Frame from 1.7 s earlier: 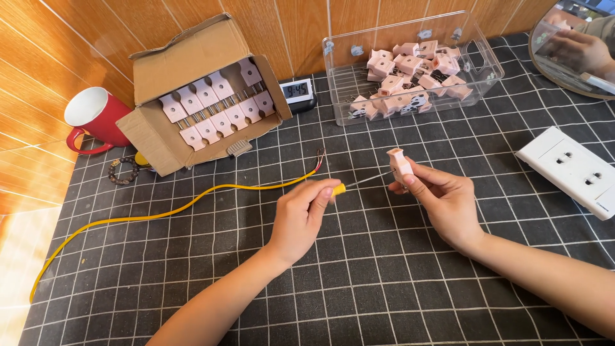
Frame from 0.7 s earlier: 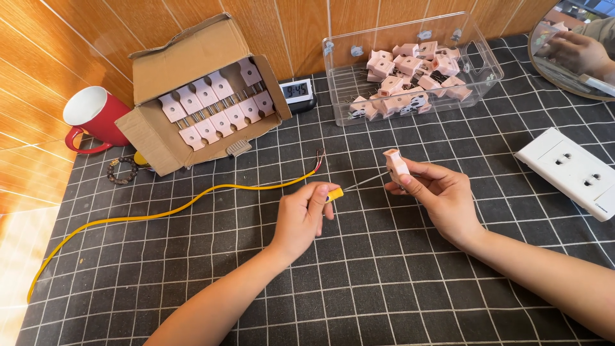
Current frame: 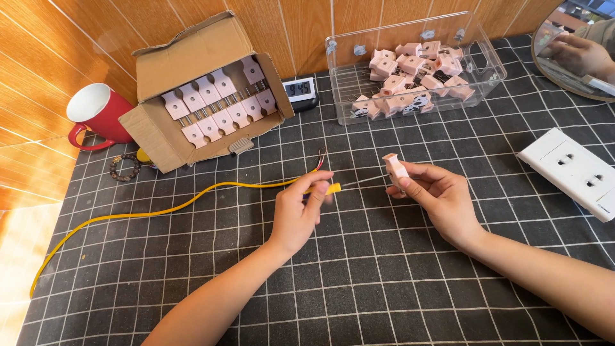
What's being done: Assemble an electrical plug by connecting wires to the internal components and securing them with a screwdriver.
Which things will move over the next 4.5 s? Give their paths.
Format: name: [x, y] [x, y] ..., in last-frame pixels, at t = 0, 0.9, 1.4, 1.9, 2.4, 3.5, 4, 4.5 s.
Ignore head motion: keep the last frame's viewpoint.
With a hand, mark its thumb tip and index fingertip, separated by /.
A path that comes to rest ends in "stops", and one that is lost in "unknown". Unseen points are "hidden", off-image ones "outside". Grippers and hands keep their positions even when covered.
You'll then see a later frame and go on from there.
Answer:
yellow and blue screwdriver: [339, 187] [340, 189] [342, 187] [340, 190] [341, 191] [329, 175] [332, 178] [333, 180]
pink plug casing half: [395, 171] [394, 172] [395, 171] [392, 172] [393, 171] [397, 162] [400, 164] [415, 160]
left hand: [323, 183]/[331, 176] [338, 193]/[336, 175] [335, 194]/[340, 180] [326, 188]/[335, 184] [332, 191]/[337, 188] [323, 183]/[324, 172] [326, 185]/[327, 174] [328, 187]/[328, 175]
right hand: [401, 177]/[396, 159] [399, 178]/[395, 162] [401, 177]/[396, 163] [399, 178]/[395, 164] [398, 176]/[394, 161] [398, 174]/[404, 154] [409, 163]/[398, 155] [418, 174]/[414, 165]

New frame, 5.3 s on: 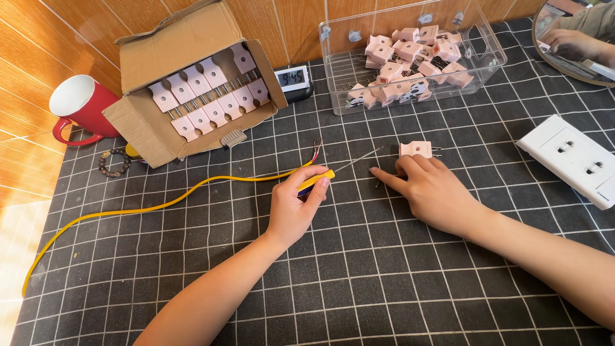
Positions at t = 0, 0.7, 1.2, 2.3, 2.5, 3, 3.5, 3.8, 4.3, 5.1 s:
pink plug casing half: [416, 150] [416, 150] [416, 150] [416, 150] [414, 151] [388, 204] [405, 177] [409, 159] stops
pink plug casing half: hidden hidden hidden hidden hidden [387, 211] [381, 208] [381, 208] [381, 208] [370, 206]
metal plug prong: [438, 149] [438, 149] [438, 149] [438, 149] [438, 149] [438, 149] [438, 149] [438, 149] [391, 202] [389, 190]
metal plug prong: [438, 156] [438, 156] [438, 156] [438, 156] [438, 156] [438, 156] [438, 156] [438, 156] [392, 212] [389, 195]
small dark screw: [378, 185] [372, 178] [368, 173] stops
right hand: [410, 184]/[382, 174] [399, 189]/[378, 185] [402, 187]/[379, 179] [413, 169]/[400, 147] [418, 165]/[418, 142] [392, 217]/[390, 196] [410, 171]/[394, 176] [417, 151]/[414, 144] [404, 214]/[404, 204] [404, 188]/[401, 195]

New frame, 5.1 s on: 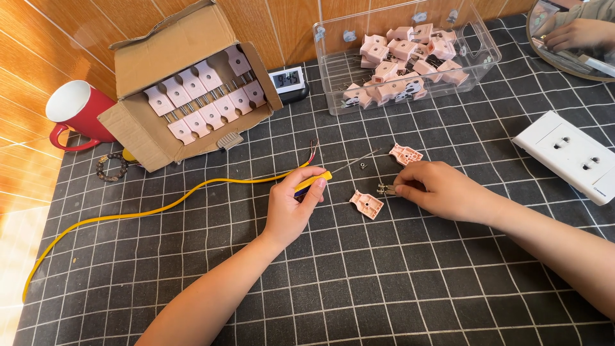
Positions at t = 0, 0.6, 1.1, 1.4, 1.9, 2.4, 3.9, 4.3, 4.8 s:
pink plug casing half: [406, 155] [406, 155] [406, 155] [406, 155] [406, 155] [407, 154] [422, 133] [406, 143] [402, 145]
pink plug casing half: [366, 204] [366, 204] [368, 217] [390, 185] [423, 138] [418, 133] [421, 141] [404, 151] hidden
right hand: [400, 186]/[398, 193] [381, 211]/[383, 195] [379, 230]/[384, 227] [419, 174]/[411, 153] [429, 140]/[426, 133] [407, 170]/[415, 151] [428, 153]/[436, 128] [409, 164]/[424, 145] [415, 156]/[413, 149]

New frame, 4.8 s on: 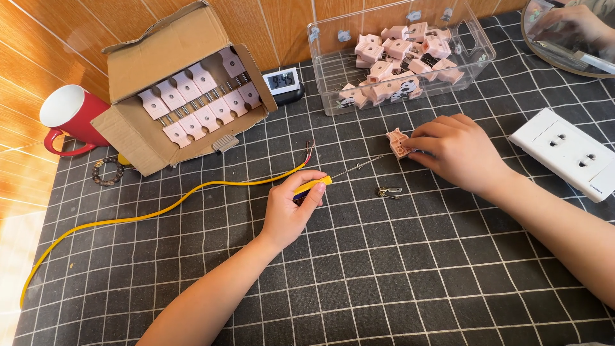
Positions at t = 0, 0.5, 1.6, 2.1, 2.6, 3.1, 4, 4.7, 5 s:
yellow and blue screwdriver: [330, 180] [331, 179] [331, 180] [332, 179] [332, 179] [331, 183] [335, 192] stops
metal plug prong: [390, 189] [390, 189] [389, 190] [388, 190] [395, 185] [392, 175] stops
left hand: [322, 186]/[326, 177] [323, 186]/[326, 178] [324, 186]/[327, 177] [325, 185]/[328, 176] [325, 186]/[327, 177] [328, 189]/[327, 176] [331, 197]/[335, 190] [321, 187]/[329, 190] [320, 189]/[330, 186]
right hand: [413, 154]/[410, 147] [413, 153]/[411, 147] [400, 190]/[401, 186] [398, 191]/[399, 188] [398, 189]/[395, 184] [391, 180]/[389, 176] [395, 175]/[393, 173] [393, 179]/[395, 178] [392, 180]/[394, 178]

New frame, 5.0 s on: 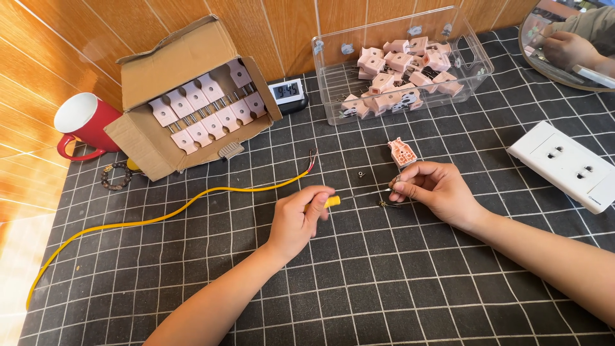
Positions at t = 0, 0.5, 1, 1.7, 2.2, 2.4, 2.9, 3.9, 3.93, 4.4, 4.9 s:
metal plug prong: [388, 205] [388, 205] [388, 205] [388, 205] [388, 205] [388, 205] [388, 205] [387, 216] [387, 217] [401, 182] [404, 178]
right hand: [394, 188]/[395, 186] [394, 186]/[396, 184] [399, 182]/[398, 181] [396, 184]/[395, 181] [396, 183]/[393, 179] [396, 183]/[393, 178] [398, 188]/[395, 187] [392, 221]/[391, 219] [391, 222]/[390, 221] [400, 185]/[399, 183] [404, 176]/[397, 173]

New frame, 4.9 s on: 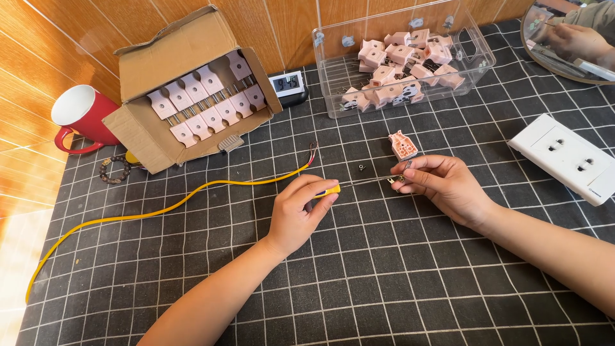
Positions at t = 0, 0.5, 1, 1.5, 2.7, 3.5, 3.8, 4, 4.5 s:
yellow and blue screwdriver: [337, 188] [340, 190] [341, 193] [340, 197] [340, 197] [343, 196] [342, 196] [343, 196] [363, 230]
left hand: [334, 193]/[338, 182] [331, 193]/[343, 187] [333, 195]/[338, 182] [325, 190]/[332, 187] [328, 189]/[335, 189] [341, 198]/[339, 191] [341, 198]/[338, 190] [341, 200]/[339, 192] [362, 234]/[362, 227]

